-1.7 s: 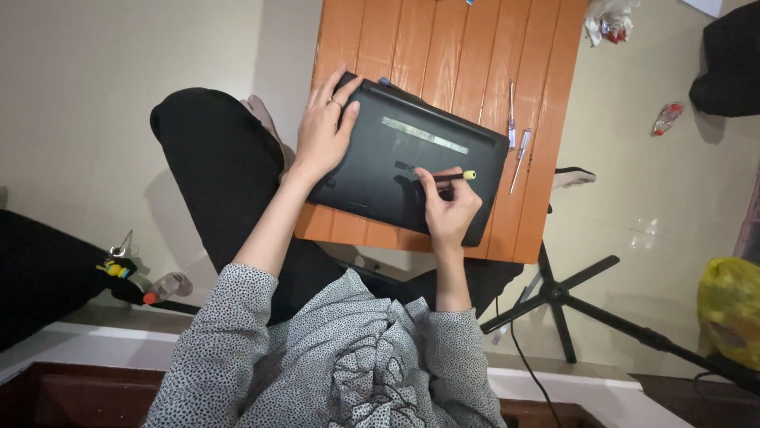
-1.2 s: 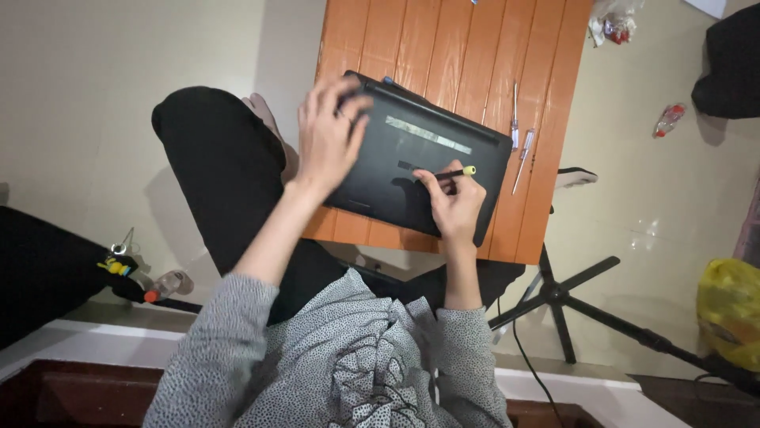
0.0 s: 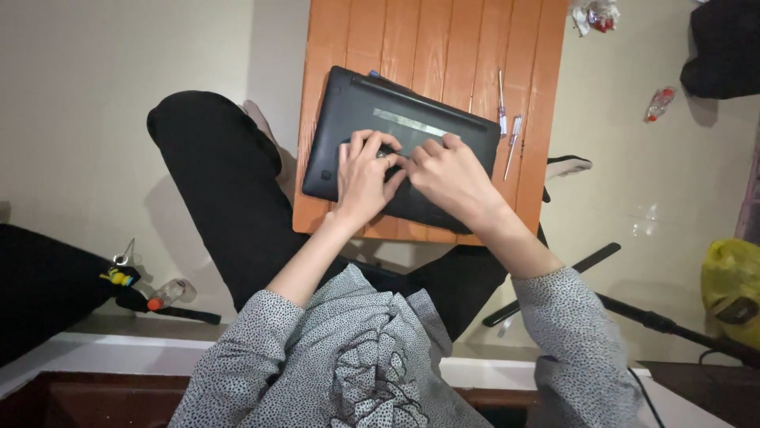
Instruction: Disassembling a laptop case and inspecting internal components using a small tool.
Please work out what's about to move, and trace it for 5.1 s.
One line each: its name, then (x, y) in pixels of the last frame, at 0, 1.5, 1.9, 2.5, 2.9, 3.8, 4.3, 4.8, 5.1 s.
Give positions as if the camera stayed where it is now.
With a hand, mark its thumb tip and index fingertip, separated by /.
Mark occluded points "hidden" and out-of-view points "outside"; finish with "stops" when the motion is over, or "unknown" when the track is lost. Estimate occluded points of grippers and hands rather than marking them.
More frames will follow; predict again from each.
black screwdriver with yellow cap: hidden hidden hidden hidden hidden (418, 158) (425, 163) (431, 168) hidden
left hand: (404, 174)/(402, 172) (311, 141)/(312, 133) (307, 134)/(310, 138) (306, 134)/(311, 139) (307, 134)/(310, 139) (304, 132)/(307, 138) (311, 143)/(314, 148) stops
right hand: (420, 161)/(418, 162) (425, 170)/(425, 173) (429, 172)/(433, 175) (432, 168)/(426, 167) (424, 190)/(433, 178) (432, 167)/(432, 164) (435, 173)/(437, 174) (435, 179)/(434, 182) (433, 191)/(434, 179)

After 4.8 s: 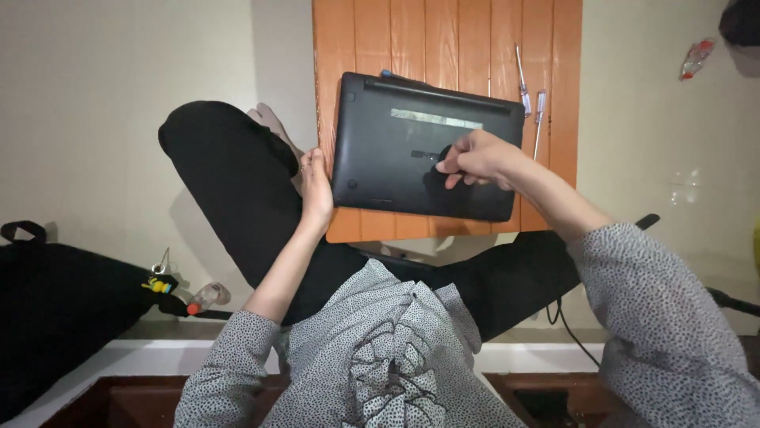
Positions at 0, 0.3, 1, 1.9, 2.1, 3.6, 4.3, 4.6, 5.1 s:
black screwdriver with yellow cap: (442, 158) hidden hidden (507, 75) outside outside outside hidden hidden
clear-handled screwdriver: (522, 81) (522, 81) (522, 81) (522, 81) (531, 84) (472, 171) (472, 176) (467, 177) (461, 184)
left hand: (318, 147)/(320, 147) (317, 147)/(321, 148) (317, 149)/(321, 149) (313, 155)/(321, 150) (314, 156)/(321, 153) (340, 143)/(339, 130) (383, 157)/(386, 135) stops
right hand: (446, 170)/(446, 173) (445, 183)/(446, 170) (452, 178)/(456, 177) (504, 92)/(494, 71) (531, 89)/(530, 67) (487, 176)/(480, 171) (489, 182)/(480, 178) (494, 190)/(481, 183) (477, 186)/(463, 180)

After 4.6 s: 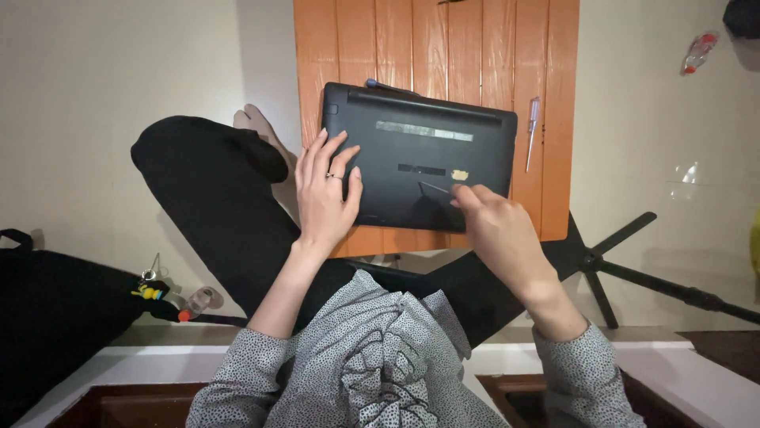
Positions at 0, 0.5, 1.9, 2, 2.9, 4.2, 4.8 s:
clear-handled screwdriver: (442, 190) (436, 194) (433, 186) (434, 186) (427, 184) (442, 173) (436, 175)
left hand: (355, 169)/(358, 147) (355, 168)/(358, 147) (354, 169)/(358, 150) (349, 167)/(353, 146) (329, 144)/(326, 112) stops
right hand: (468, 204)/(455, 196) (452, 199)/(439, 192) (456, 191)/(449, 183) (459, 193)/(451, 185) (441, 206)/(434, 203) (457, 185)/(458, 186) (457, 187)/(458, 187)

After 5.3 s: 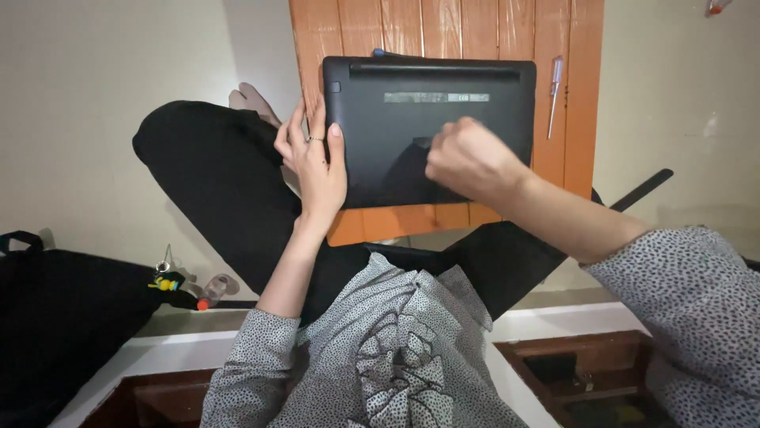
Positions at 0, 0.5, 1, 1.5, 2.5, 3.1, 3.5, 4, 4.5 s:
clear-handled screwdriver: (444, 153) (444, 153) hidden hidden (451, 154) (447, 152) (465, 109) (489, 48) (493, 22)
left hand: (336, 128)/(325, 95) (336, 127)/(323, 93) (338, 126)/(323, 93) (337, 126)/(324, 95) (335, 123)/(322, 91) (338, 126)/(324, 93) (338, 127)/(325, 100) (379, 51)/(377, 52) (363, 52)/(367, 54)
right hand: (450, 148)/(460, 158) (456, 155)/(465, 163) (461, 145)/(465, 152) (454, 150)/(466, 155) (463, 154)/(455, 172) (469, 163)/(466, 162) (468, 143)/(459, 137) (501, 44)/(485, 18) (508, 70)/(509, 47)

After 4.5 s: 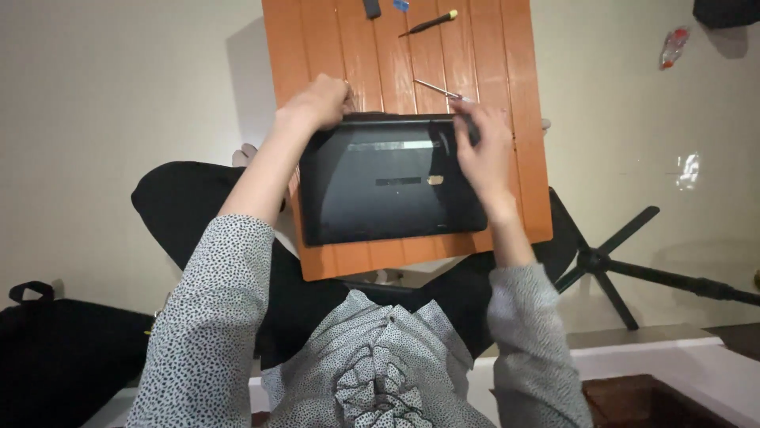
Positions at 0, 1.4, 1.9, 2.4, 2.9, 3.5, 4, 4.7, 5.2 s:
black screwdriver with blue cap: (366, 113) (445, 148) (414, 179) (413, 170) (401, 183) (405, 175) (402, 176) stops
left hand: (338, 112)/(341, 114) (328, 168)/(316, 139) (378, 178)/(386, 169) (371, 178)/(384, 173) (388, 191)/(394, 180) (392, 190)/(391, 184) (391, 191)/(387, 189) (385, 188)/(390, 180) (387, 190)/(384, 188)
right hand: (456, 121)/(454, 103) (415, 160)/(424, 145) (392, 184)/(394, 178) (399, 178)/(399, 173) (394, 181)/(391, 177) (388, 185)/(391, 163) (398, 176)/(386, 178) (398, 175)/(385, 177) (391, 182)/(381, 173)

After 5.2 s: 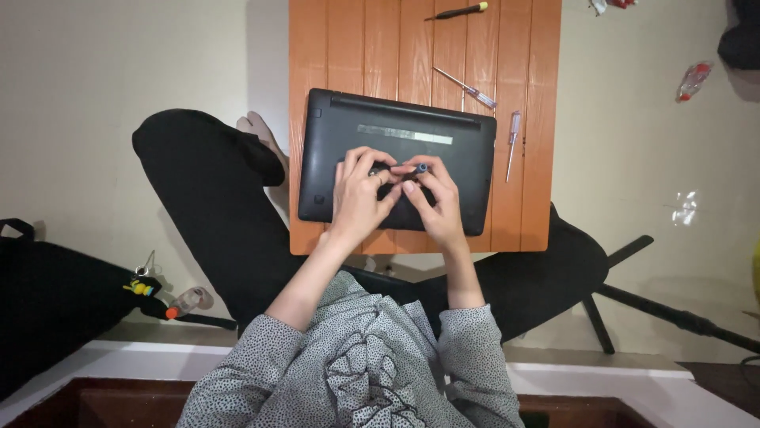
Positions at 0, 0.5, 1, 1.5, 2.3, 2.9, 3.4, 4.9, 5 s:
left hand: (398, 188)/(395, 186) (398, 187)/(391, 188) (404, 185)/(394, 188) (403, 185)/(401, 183) (401, 190)/(400, 169) (396, 179)/(414, 146) (402, 183)/(398, 177) (398, 178)/(399, 168) (395, 181)/(400, 168)
right hand: (404, 180)/(395, 170) (402, 175)/(402, 183) (407, 168)/(410, 181) (415, 173)/(414, 171) (404, 174)/(406, 177) (407, 174)/(409, 173) (411, 168)/(431, 176) (415, 177)/(425, 175) (419, 176)/(426, 178)

